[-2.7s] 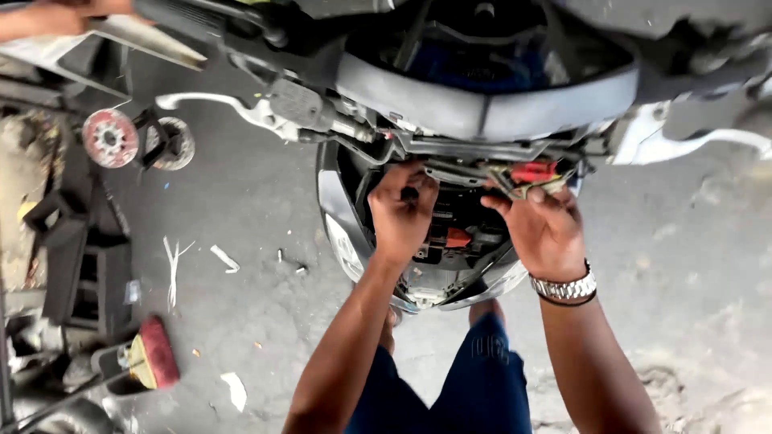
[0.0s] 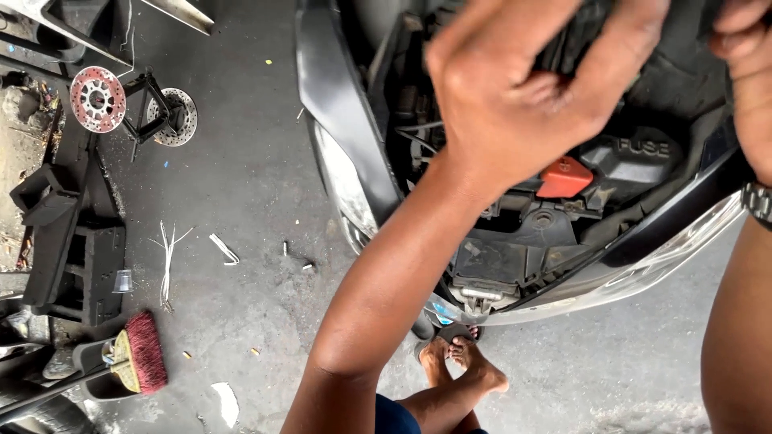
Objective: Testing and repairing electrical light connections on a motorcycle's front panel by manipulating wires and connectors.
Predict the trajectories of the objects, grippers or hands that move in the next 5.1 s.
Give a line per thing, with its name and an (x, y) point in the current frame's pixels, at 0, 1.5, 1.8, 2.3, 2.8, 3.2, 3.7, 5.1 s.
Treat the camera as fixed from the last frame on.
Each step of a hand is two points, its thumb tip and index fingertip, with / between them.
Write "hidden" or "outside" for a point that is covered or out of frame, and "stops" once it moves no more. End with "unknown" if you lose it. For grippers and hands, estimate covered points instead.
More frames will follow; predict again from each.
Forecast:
left hand: outside outside outside outside outside outside outside/(419, 12) (464, 1)/(406, 30)
right hand: (721, 17)/(727, 26) outside outside outside (611, 14)/outside outside (562, 9)/outside outside

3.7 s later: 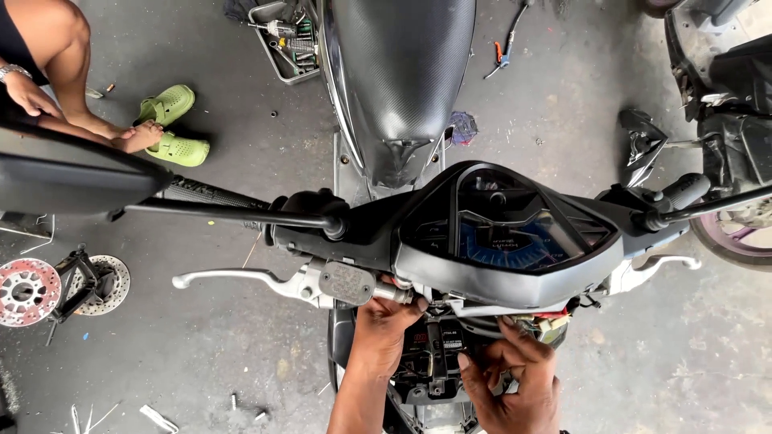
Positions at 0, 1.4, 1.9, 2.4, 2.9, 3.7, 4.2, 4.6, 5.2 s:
left hand: (427, 303)/(399, 324) (415, 313)/(396, 337) (414, 309)/(408, 324) (415, 312)/(380, 330) (411, 316)/(398, 314) (410, 318)/(417, 306) (408, 324)/(414, 311) (415, 322)/(414, 316) (429, 323)/(418, 311)
right hand: (461, 362)/(504, 321) (444, 320)/(445, 341) (437, 317)/(441, 344) (441, 321)/(437, 344) (443, 320)/(438, 347) (438, 319)/(435, 347) (438, 318)/(428, 336) (440, 319)/(433, 337) (425, 345)/(427, 357)

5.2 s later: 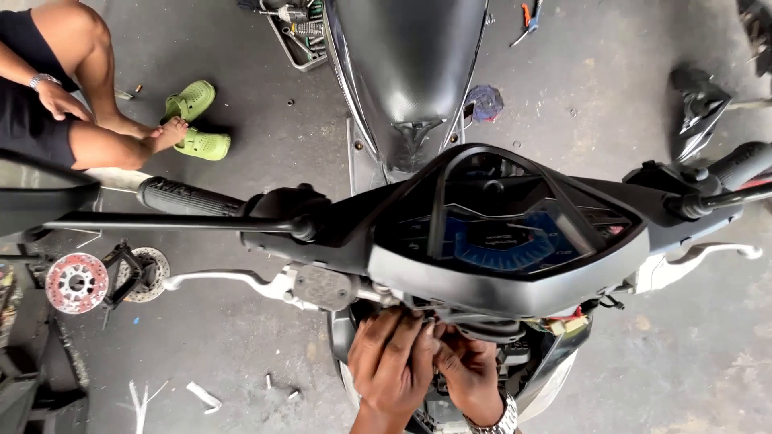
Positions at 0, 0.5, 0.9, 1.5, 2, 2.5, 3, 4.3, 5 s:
black wire bundle with small red plug: (432, 318) hidden hidden hidden (437, 300) (431, 287) (419, 302) (436, 310) (441, 301)
left hand: (430, 329)/(418, 316) (396, 306)/(410, 302) (442, 306)/(423, 295) (453, 311)/(453, 298) (440, 299)/(438, 301) (434, 298)/(433, 295) (417, 308)/(417, 314) (427, 320)/(421, 317) (442, 321)/(431, 325)
right hand: (435, 346)/(437, 359) (485, 376)/(495, 350) (504, 381)/(502, 369) (500, 375)/(499, 369) (486, 315)/(483, 299) (481, 287)/(480, 316) (479, 316)/(476, 333) (451, 315)/(446, 309) (455, 324)/(455, 314)

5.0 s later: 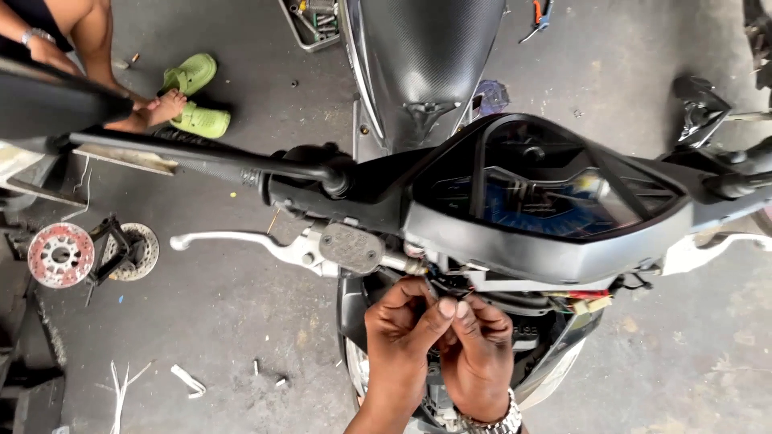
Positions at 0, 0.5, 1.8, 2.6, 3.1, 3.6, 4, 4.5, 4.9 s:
left hand: (452, 303)/(440, 307) (415, 314)/(401, 289) (437, 321)/(426, 305) (577, 344)/(556, 292) (564, 335)/(546, 303) (592, 322)/(564, 274) (581, 337)/(558, 307) (600, 331)/(561, 282) (600, 375)/(580, 327)
right hand: (461, 310)/(462, 300) (501, 338)/(495, 325) (564, 304)/(595, 291) (602, 319)/(616, 281) (586, 308)/(586, 275) (582, 302)/(588, 276) (577, 307)/(582, 279) stops

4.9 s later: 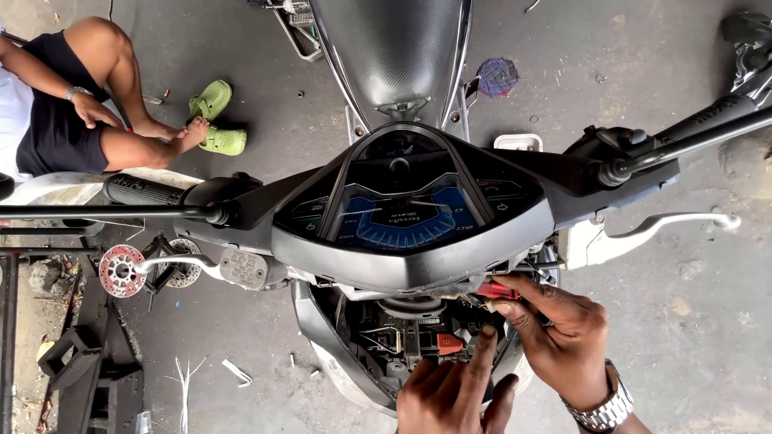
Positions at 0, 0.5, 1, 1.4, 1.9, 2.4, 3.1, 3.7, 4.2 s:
red connector block with wires: (496, 291) (499, 291) (496, 289) (497, 288) (497, 294) (512, 292) (519, 293) stops
black wire bundle with small red plug: hidden hidden hidden hidden hidden (363, 287) (373, 285) (374, 289) (379, 280)
left hand: (515, 376)/(487, 328) (524, 347)/(475, 289) (522, 367)/(484, 323) (518, 357)/(491, 320) (519, 365)/(491, 304) (366, 299)/(370, 294) (387, 299)/(367, 307) (388, 315)/(373, 292) (391, 294)/(382, 285)
right hand: (496, 307)/(502, 277) (497, 304)/(503, 276) (499, 304)/(496, 277) (504, 302)/(502, 272) (511, 299)/(497, 280) (514, 308)/(522, 277) (516, 302)/(522, 281) (509, 301)/(512, 301) (508, 301)/(512, 296)

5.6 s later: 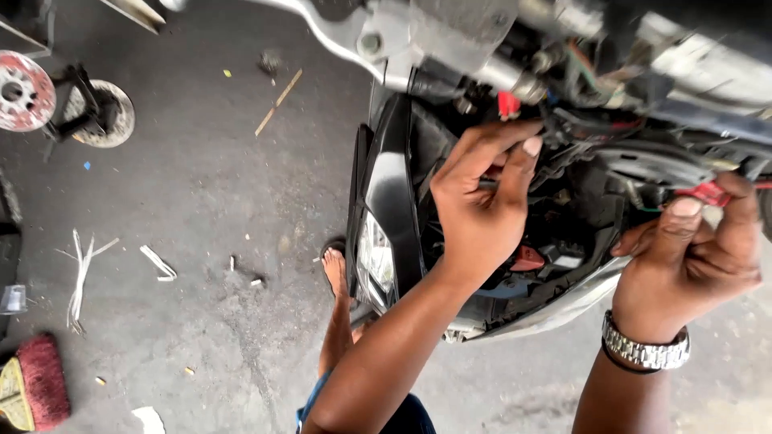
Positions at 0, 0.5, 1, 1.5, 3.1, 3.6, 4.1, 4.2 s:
right hand: (690, 196)/(703, 177) (679, 222)/(640, 255) (595, 250)/(626, 241) (576, 249)/(593, 244) (571, 245)/(579, 244) stops

